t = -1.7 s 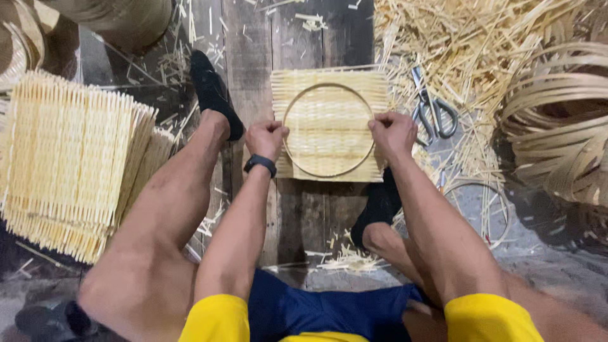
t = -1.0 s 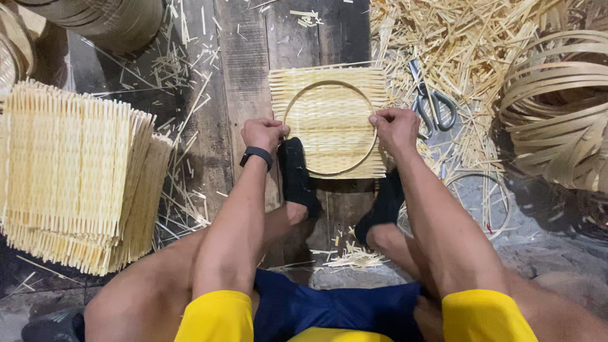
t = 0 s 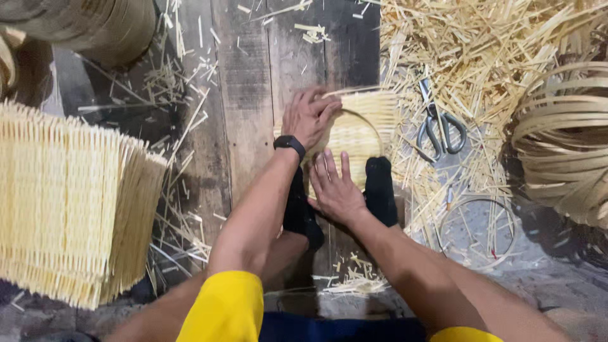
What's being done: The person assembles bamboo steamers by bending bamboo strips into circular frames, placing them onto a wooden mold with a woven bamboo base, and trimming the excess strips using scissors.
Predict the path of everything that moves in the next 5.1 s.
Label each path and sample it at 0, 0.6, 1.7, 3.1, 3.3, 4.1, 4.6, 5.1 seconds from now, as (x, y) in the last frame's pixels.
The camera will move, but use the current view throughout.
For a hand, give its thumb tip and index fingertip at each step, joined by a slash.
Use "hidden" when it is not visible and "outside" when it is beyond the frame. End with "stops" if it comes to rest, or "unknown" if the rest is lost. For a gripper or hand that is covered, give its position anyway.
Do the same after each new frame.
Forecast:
bamboo hoop: (337, 152) (338, 148) (337, 147) (321, 152) (321, 150) (332, 160) (329, 160) (334, 161)
woven bamboo mat: (338, 145) (342, 141) (342, 143) (324, 152) (325, 150) (334, 162) stops
round wooden mold with handle: hidden hidden (340, 139) (322, 150) (323, 148) (334, 160) (330, 158) (335, 160)
large metal scissors: (435, 119) (435, 119) (435, 119) (397, 155) (405, 160) (392, 145) stops
left hand: (334, 107)/(336, 102) (332, 103)/(332, 104) (318, 173)/(330, 161) (344, 161)/(332, 137) (346, 158)/(310, 127) (345, 180)/(328, 129) (351, 175)/(317, 130) (346, 174)/(314, 131)
right hand: (309, 200)/(313, 164) (313, 188)/(314, 156) (461, 164)/(467, 163) (380, 173)/(387, 183) (393, 172)/(412, 164) (392, 156)/(411, 147) stops

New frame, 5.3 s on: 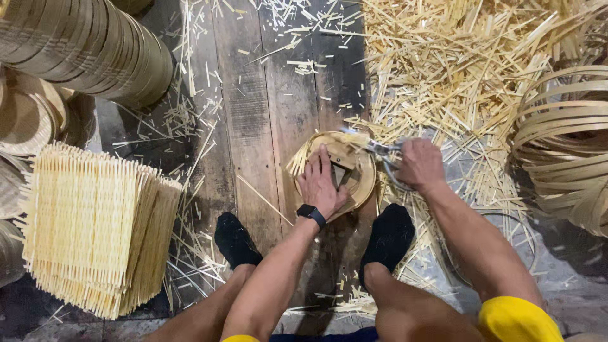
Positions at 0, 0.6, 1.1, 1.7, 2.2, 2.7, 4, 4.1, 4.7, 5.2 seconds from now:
large metal scissors: (382, 152) (385, 155) (382, 153) (373, 149) (374, 148) (374, 150) (434, 171) (432, 187) (434, 135) (435, 140)
left hand: (341, 190)/(319, 144) (352, 187)/(327, 151) (345, 199)/(346, 161) (354, 182)/(314, 149) (350, 199)/(337, 151) (341, 206)/(350, 161) (338, 182)/(327, 154) (339, 182)/(327, 153) (323, 131)/(316, 139) (341, 138)/(331, 138)
right hand: (393, 163)/(411, 154) (388, 166)/(413, 152) (389, 165)/(410, 159) (381, 162)/(400, 148) (385, 163)/(403, 149) (390, 157)/(406, 151) (422, 175)/(426, 168) (429, 198)/(429, 182) (408, 167)/(419, 162) (368, 166)/(373, 164)

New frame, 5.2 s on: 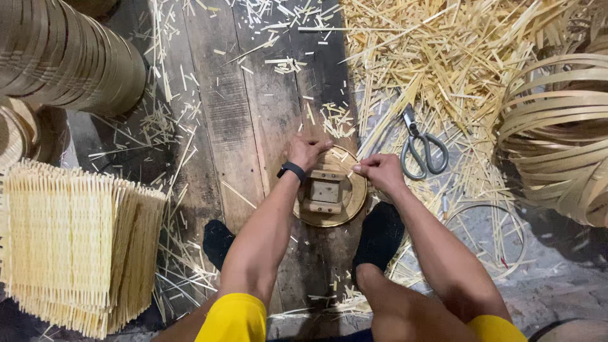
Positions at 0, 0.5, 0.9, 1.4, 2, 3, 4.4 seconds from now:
bamboo hoop: (328, 185) (326, 183) (325, 160) (323, 160) (328, 152) outside outside
woven bamboo mat: (328, 185) (326, 183) (325, 160) (323, 160) (328, 152) outside outside
round wooden mold with handle: (326, 189) (326, 187) (321, 162) (320, 166) (325, 173) (361, 177) (309, 158)
woven bamboo mat: (59, 236) (59, 236) (59, 236) (59, 236) (59, 236) (59, 236) (153, 153)
left hand: (328, 142)/(318, 143) (293, 173)/(287, 172) (294, 186)/(300, 179) (291, 181)/(292, 180) (290, 177)/(290, 157) (289, 146)/(303, 155) (198, 188)/(193, 170)
right hand: (355, 170)/(361, 168) (362, 184)/(366, 185) (354, 184)/(353, 189) (350, 185)/(353, 184) (323, 192)/(351, 160) (386, 180)/(373, 164) (374, 159)/(359, 163)

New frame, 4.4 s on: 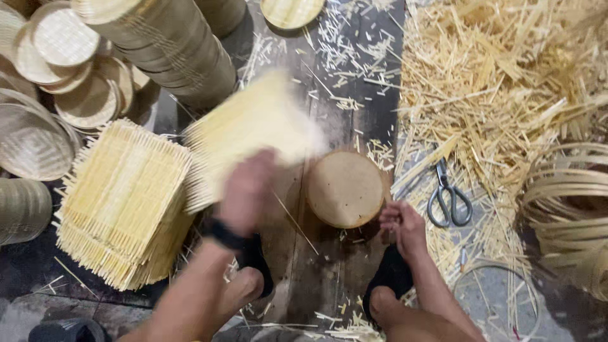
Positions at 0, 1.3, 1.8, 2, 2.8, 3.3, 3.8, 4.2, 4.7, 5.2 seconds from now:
woven bamboo mat: (255, 138) (354, 188) stops
bamboo hoop: (495, 302) (495, 302) (525, 319) (564, 325) (535, 334) outside (375, 267) (343, 197) (354, 195) (351, 186)
left hand: (266, 178)/(269, 163) (310, 192)/(302, 187) (289, 177)/(270, 169) (292, 171)/(274, 158) (407, 190)/(410, 196) (391, 164)/(389, 207) (343, 150)/(357, 179) (300, 145)/(312, 150) (308, 150)/(308, 165) (315, 178)/(311, 173)
right hand: (404, 203)/(389, 205) (391, 201)/(402, 196) (464, 314)/(467, 316) (498, 319)/(498, 320) (464, 205)/(467, 193) (391, 216)/(402, 205) (373, 203)/(386, 202) (407, 176)/(411, 178) (423, 159)/(420, 184) (393, 185)/(398, 181)

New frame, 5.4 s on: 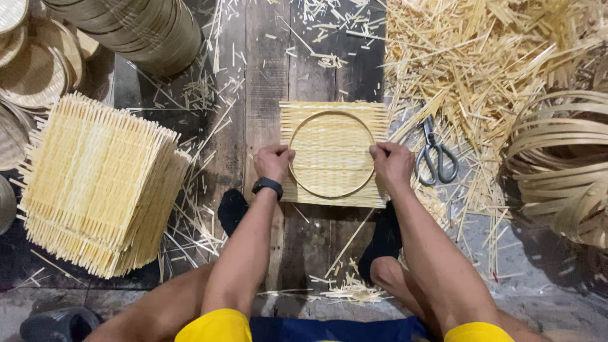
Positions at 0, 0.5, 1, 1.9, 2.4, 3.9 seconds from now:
large metal scissors: (433, 152) (433, 152) (433, 152) (433, 152) (433, 152) (418, 158)
woven bamboo mat: (333, 154) (333, 154) (333, 154) (326, 141) (327, 136) (328, 156)
left hand: (291, 150)/(285, 145) (290, 148)/(285, 143) (290, 151)/(285, 148) (326, 115)/(327, 101) (323, 108)/(323, 108) (330, 169)/(301, 138)
right hand: (374, 148)/(378, 144) (374, 149)/(378, 144) (371, 152)/(376, 146) (300, 191)/(305, 157) (305, 176)/(312, 146) (414, 182)/(426, 169)

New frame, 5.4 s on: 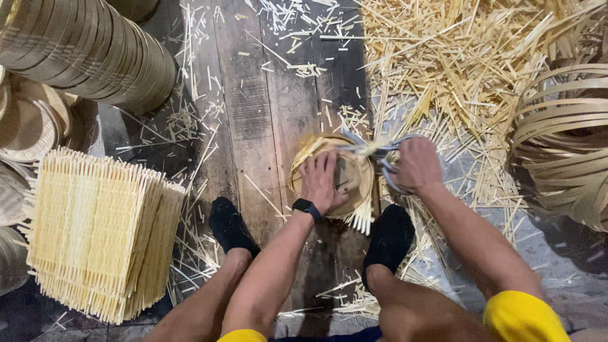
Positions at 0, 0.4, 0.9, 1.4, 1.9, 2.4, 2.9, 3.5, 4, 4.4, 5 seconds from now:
left hand: (346, 195)/(334, 149) (354, 187)/(318, 148) (348, 204)/(337, 154) (359, 185)/(330, 152) (350, 199)/(349, 159) (345, 205)/(354, 168) (351, 184)/(320, 155) (355, 200)/(335, 150) (339, 193)/(324, 149) (328, 197)/(342, 155) (328, 202)/(352, 167)

